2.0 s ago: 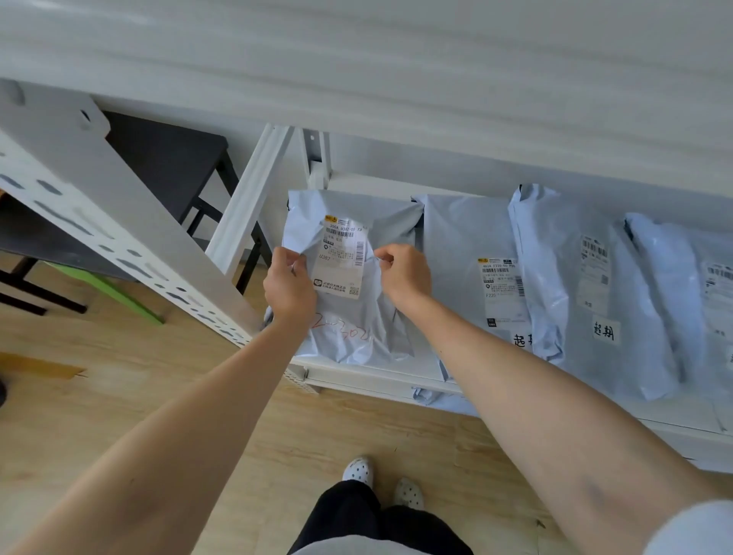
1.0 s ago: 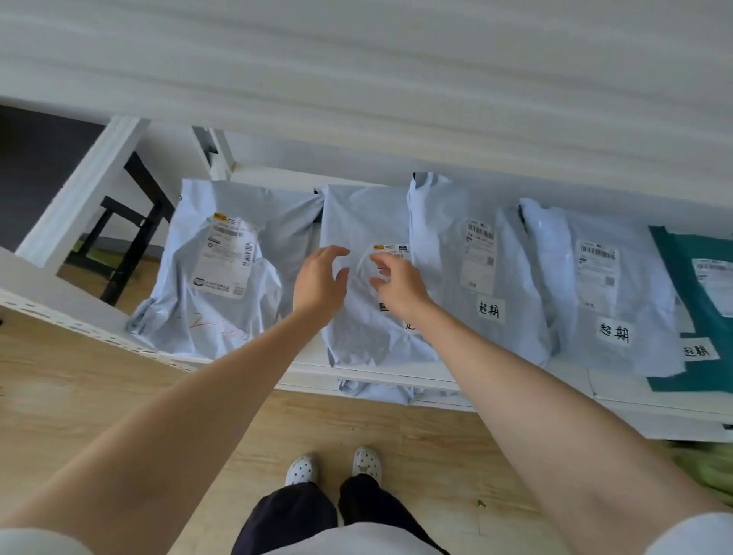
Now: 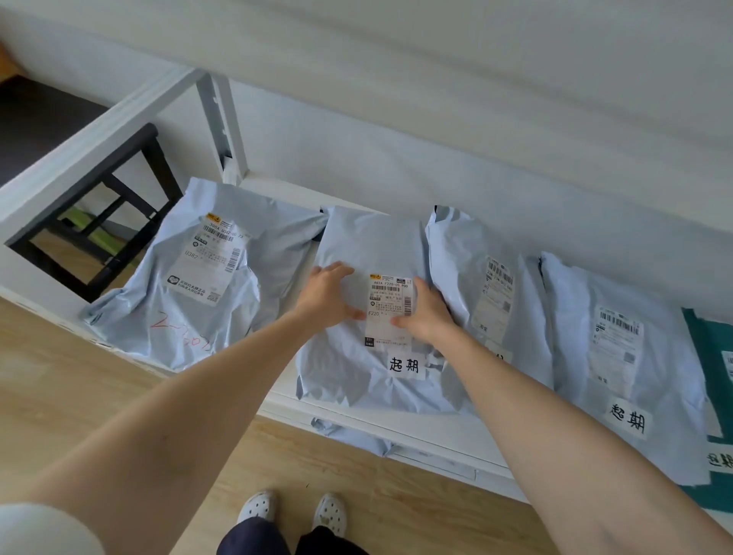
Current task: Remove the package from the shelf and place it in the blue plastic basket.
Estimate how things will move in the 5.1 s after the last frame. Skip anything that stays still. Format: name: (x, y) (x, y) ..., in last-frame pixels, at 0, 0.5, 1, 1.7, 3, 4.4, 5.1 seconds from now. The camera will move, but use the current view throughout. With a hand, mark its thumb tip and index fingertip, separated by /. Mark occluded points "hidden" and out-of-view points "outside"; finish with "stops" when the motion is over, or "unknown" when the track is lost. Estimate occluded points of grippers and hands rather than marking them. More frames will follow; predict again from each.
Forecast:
grey mailer bag with yellow-marked label: (376, 309) (361, 316) (359, 315) (327, 287) (505, 436) outside outside
left hand: (366, 316)/(349, 267) (354, 320)/(346, 268) (354, 312)/(341, 266) (310, 268)/(296, 224) (445, 404)/(463, 356) outside outside
right hand: (389, 321)/(411, 283) (384, 330)/(397, 289) (384, 322)/(401, 285) (358, 296)/(376, 252) (520, 490)/(591, 448) unknown

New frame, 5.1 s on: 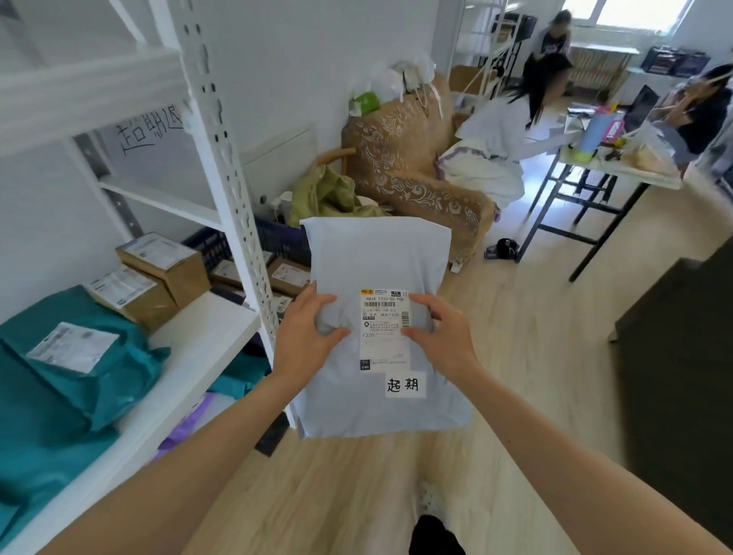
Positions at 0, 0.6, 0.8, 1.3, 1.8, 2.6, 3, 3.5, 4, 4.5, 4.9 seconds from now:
grey mailer bag with yellow-marked label: (380, 328) (392, 239) (367, 223) (306, 209) (276, 239) (261, 266) (263, 268) (263, 258) stops
left hand: (349, 327)/(337, 297) (372, 244)/(358, 229) (348, 226)/(334, 213) (289, 212)/(276, 207) (258, 247)/(252, 241) (247, 284)/(245, 271) (253, 282)/(240, 277) (260, 256)/(246, 252) (299, 249)/(281, 241) (312, 282)/(285, 270) (267, 347)/(226, 335)
right hand: (403, 329)/(409, 296) (406, 237)/(399, 217) (378, 220)/(370, 203) (314, 205)/(303, 193) (284, 235)/(272, 229) (274, 258)/(260, 255) (275, 259)/(260, 254) (277, 247)/(260, 242) (307, 246)/(284, 240) (321, 269)/(288, 260) (280, 312)/(234, 308)

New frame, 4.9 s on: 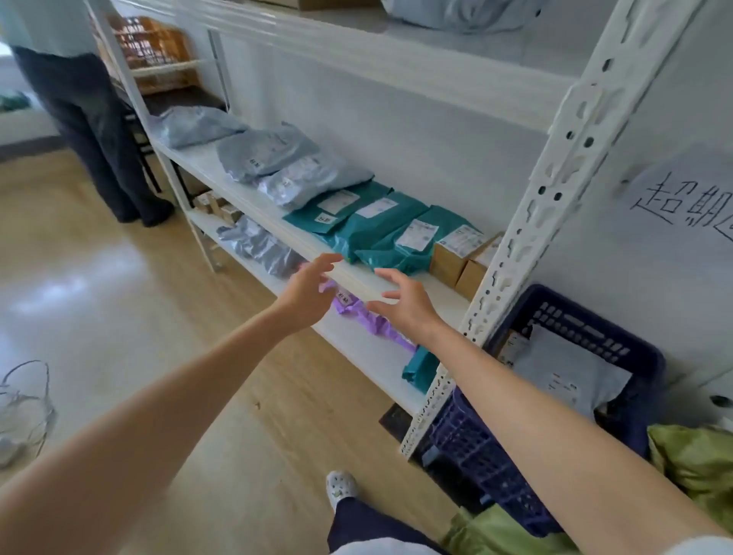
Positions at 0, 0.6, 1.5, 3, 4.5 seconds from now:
left hand: (328, 288)/(340, 257) (265, 219)/(270, 199) (190, 158)/(201, 146) (229, 127)/(239, 125) (250, 157)/(259, 148)
right hand: (365, 303)/(375, 269) (294, 225)/(301, 208) (219, 166)/(236, 158) (240, 148)/(256, 146) (262, 170)/(281, 156)

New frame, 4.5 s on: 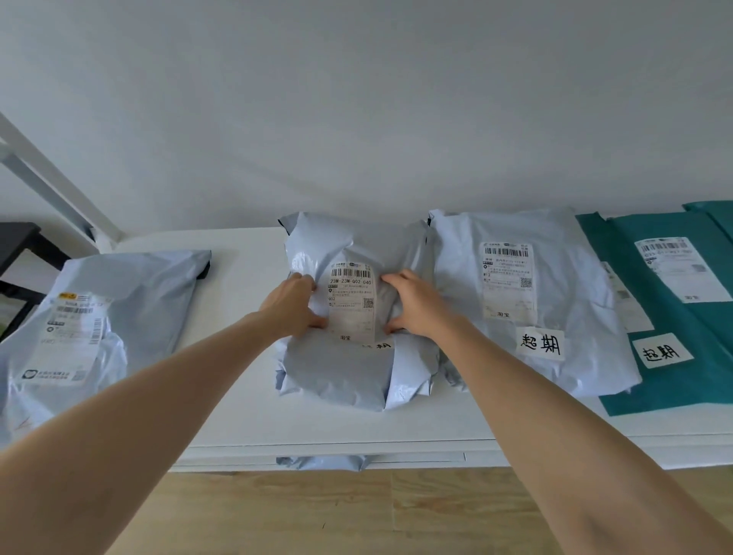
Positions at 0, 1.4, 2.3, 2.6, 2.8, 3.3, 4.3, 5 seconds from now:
crumpled grey mailer bag: (355, 309) (350, 323) (567, 459) outside outside hidden outside outside
left hand: (327, 323)/(312, 289) (284, 308)/(286, 304) (485, 393)/(477, 412) outside outside outside outside outside
right hand: (385, 333)/(384, 276) (418, 330)/(411, 295) (692, 499)/(693, 440) outside outside unknown

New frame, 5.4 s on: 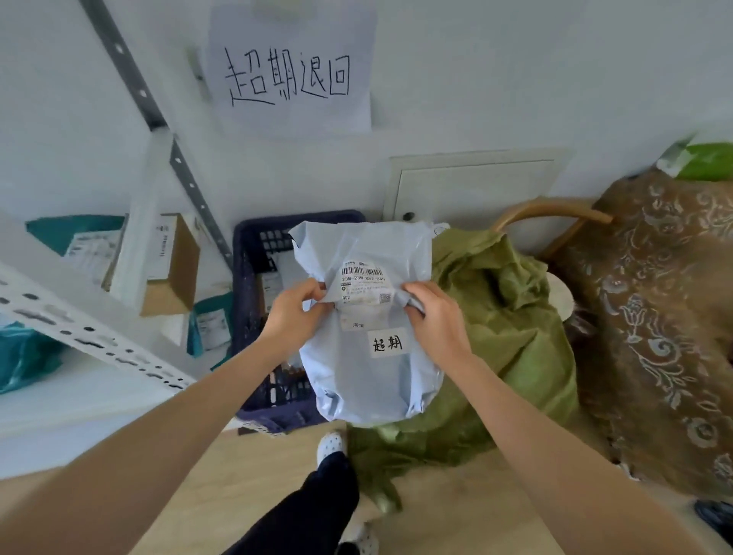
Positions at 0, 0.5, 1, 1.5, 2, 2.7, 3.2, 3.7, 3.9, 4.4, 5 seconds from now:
crumpled grey mailer bag: (366, 320) (333, 270) (316, 270) (304, 280) (304, 284) (304, 292) stops
left hand: (328, 299)/(318, 309) (303, 255)/(294, 259) (287, 260)/(281, 259) (279, 268)/(277, 267) (291, 294)/(283, 254) (281, 317)/(272, 266) (288, 283)/(279, 264) (296, 281)/(284, 255) (303, 296)/(287, 268) (206, 410)/(168, 371) outside
right hand: (411, 306)/(402, 287) (366, 252)/(358, 241) (343, 255)/(335, 248) (329, 271)/(321, 264) (317, 278)/(319, 259) (325, 306)/(317, 261) (328, 286)/(326, 252) (336, 279)/(333, 243) (337, 293)/(329, 250) (258, 402)/(232, 346) outside

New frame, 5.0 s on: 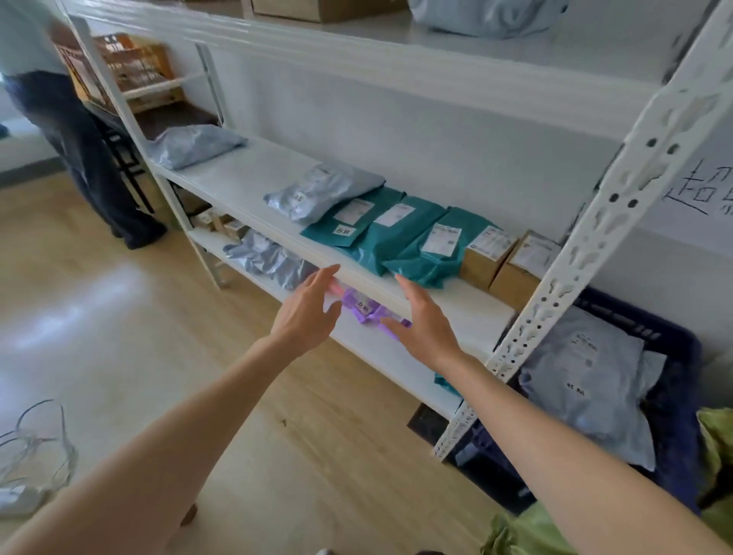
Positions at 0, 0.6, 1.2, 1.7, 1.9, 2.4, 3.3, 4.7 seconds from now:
wide grey mailer bag: (321, 190) (321, 190) (321, 190) (321, 190) (321, 190) (321, 190) (315, 194) (263, 161)
left hand: (339, 299)/(336, 260) (248, 249)/(243, 218) (235, 204)/(236, 182) (255, 175)/(265, 160) (263, 169)/(276, 156) (290, 173)/(302, 167) (304, 179)/(319, 166) (238, 149)/(253, 131)
right hand: (382, 314)/(397, 271) (287, 263)/(305, 231) (277, 209)/(292, 192) (286, 190)/(303, 181) (288, 185)/(307, 178) (305, 184)/(330, 175) (321, 189)/(336, 179) (277, 161)/(287, 143)

